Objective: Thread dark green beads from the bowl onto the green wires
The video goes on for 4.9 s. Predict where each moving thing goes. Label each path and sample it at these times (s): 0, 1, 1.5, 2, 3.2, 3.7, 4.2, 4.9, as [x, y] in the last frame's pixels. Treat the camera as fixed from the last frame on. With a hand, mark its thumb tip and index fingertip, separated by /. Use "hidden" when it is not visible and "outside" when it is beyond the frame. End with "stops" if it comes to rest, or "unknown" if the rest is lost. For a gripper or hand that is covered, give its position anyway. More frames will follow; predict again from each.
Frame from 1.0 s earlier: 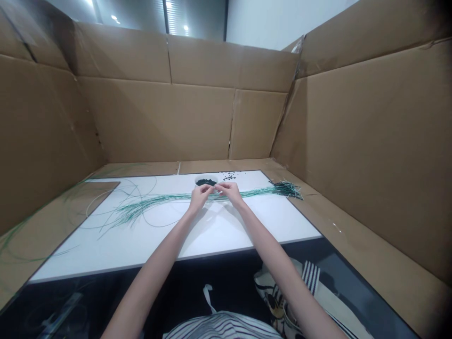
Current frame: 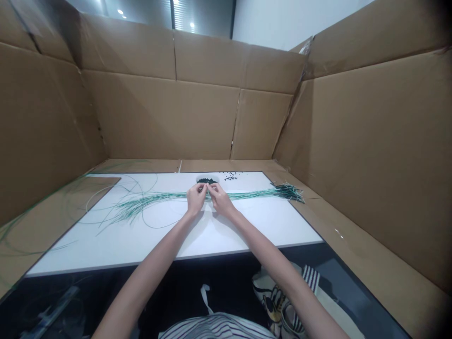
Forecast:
single green wire: [206, 188] [211, 191] [206, 197] hidden [210, 194] [211, 195] [211, 191] [215, 175]
left hand: [206, 185]/[209, 187] [214, 192]/[213, 185] [204, 199]/[202, 203] unknown
right hand: [212, 194]/[204, 184] [219, 192]/[219, 191] [225, 187]/[226, 187] [223, 193]/[226, 179] [218, 195]/[215, 189] [212, 198]/[211, 197] [224, 191]/[221, 192] [292, 180]/[289, 181]

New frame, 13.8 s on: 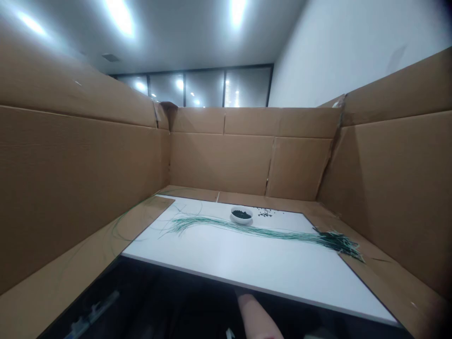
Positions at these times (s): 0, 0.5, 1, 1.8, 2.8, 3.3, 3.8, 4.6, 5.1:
white bowl of dark green beads: [242, 216] [242, 216] [242, 216] [243, 207] [247, 199] [246, 201] [245, 209] stops

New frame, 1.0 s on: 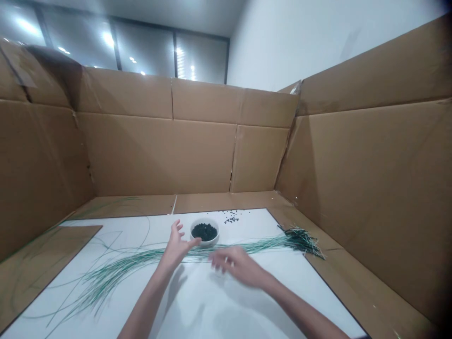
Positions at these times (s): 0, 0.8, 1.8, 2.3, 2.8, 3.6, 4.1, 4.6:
white bowl of dark green beads: [205, 233] [205, 221] [210, 212] [208, 215] [208, 224] [204, 224] stops
bundle of beaded green wires: [206, 253] [206, 253] [206, 253] [206, 253] [206, 253] [206, 253] [212, 253] [192, 257]
left hand: [199, 235]/[179, 221] [207, 228]/[193, 200] [214, 221]/[199, 194] [214, 221]/[197, 197] [214, 228]/[197, 205] [215, 228]/[200, 201] [220, 229]/[212, 209] [236, 263]/[232, 236]
right hand: [215, 261]/[208, 268] [226, 213]/[221, 216] [235, 207]/[230, 210] [236, 207]/[231, 209] [244, 199]/[239, 201] [282, 244]/[268, 238] [281, 248]/[277, 246] [280, 254]/[274, 247]

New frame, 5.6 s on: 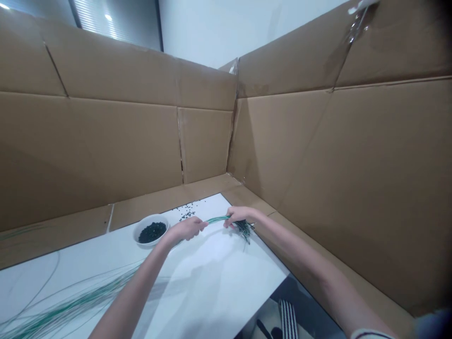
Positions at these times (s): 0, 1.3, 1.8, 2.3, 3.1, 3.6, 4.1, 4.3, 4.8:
bundle of beaded green wires: [166, 240] [126, 262] [127, 254] [124, 255] [122, 249] [113, 234] [125, 227] [127, 229] [134, 259]
left hand: [210, 223]/[200, 232] [188, 226]/[180, 231] [179, 226]/[168, 233] [175, 227]/[169, 236] [174, 223]/[165, 231] [150, 213]/[123, 228] [131, 224]/[108, 236] [128, 227]/[106, 239] [184, 221]/[188, 218]
right hand: [225, 228]/[232, 228] [202, 231]/[214, 234] [211, 232]/[213, 227] [212, 232]/[210, 232] [196, 235]/[205, 241] [211, 234]/[222, 234] [218, 228]/[224, 231] [218, 227]/[224, 230] [207, 234]/[217, 235]

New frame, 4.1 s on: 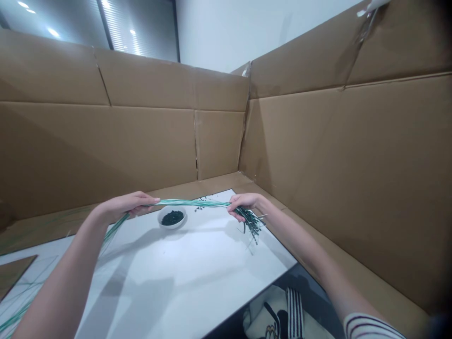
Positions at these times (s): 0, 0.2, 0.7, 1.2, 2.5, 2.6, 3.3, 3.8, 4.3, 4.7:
bundle of beaded green wires: [159, 202] [160, 205] [168, 223] [171, 220] [148, 187] [141, 186] [131, 190] [133, 190] stops
left hand: [161, 202]/[145, 211] [159, 205]/[143, 214] [201, 204]/[204, 203] [217, 208]/[218, 212] [165, 179]/[172, 181] [161, 180]/[169, 181] [153, 183]/[158, 186] [155, 182]/[161, 188] stops
right hand: [229, 212]/[235, 216] [229, 211]/[235, 216] [220, 216]/[228, 218] [222, 217]/[224, 223] [176, 194]/[168, 203] [167, 195]/[163, 204] [163, 210]/[160, 211] [164, 211]/[160, 212] [169, 204]/[164, 207] [168, 207]/[160, 208]

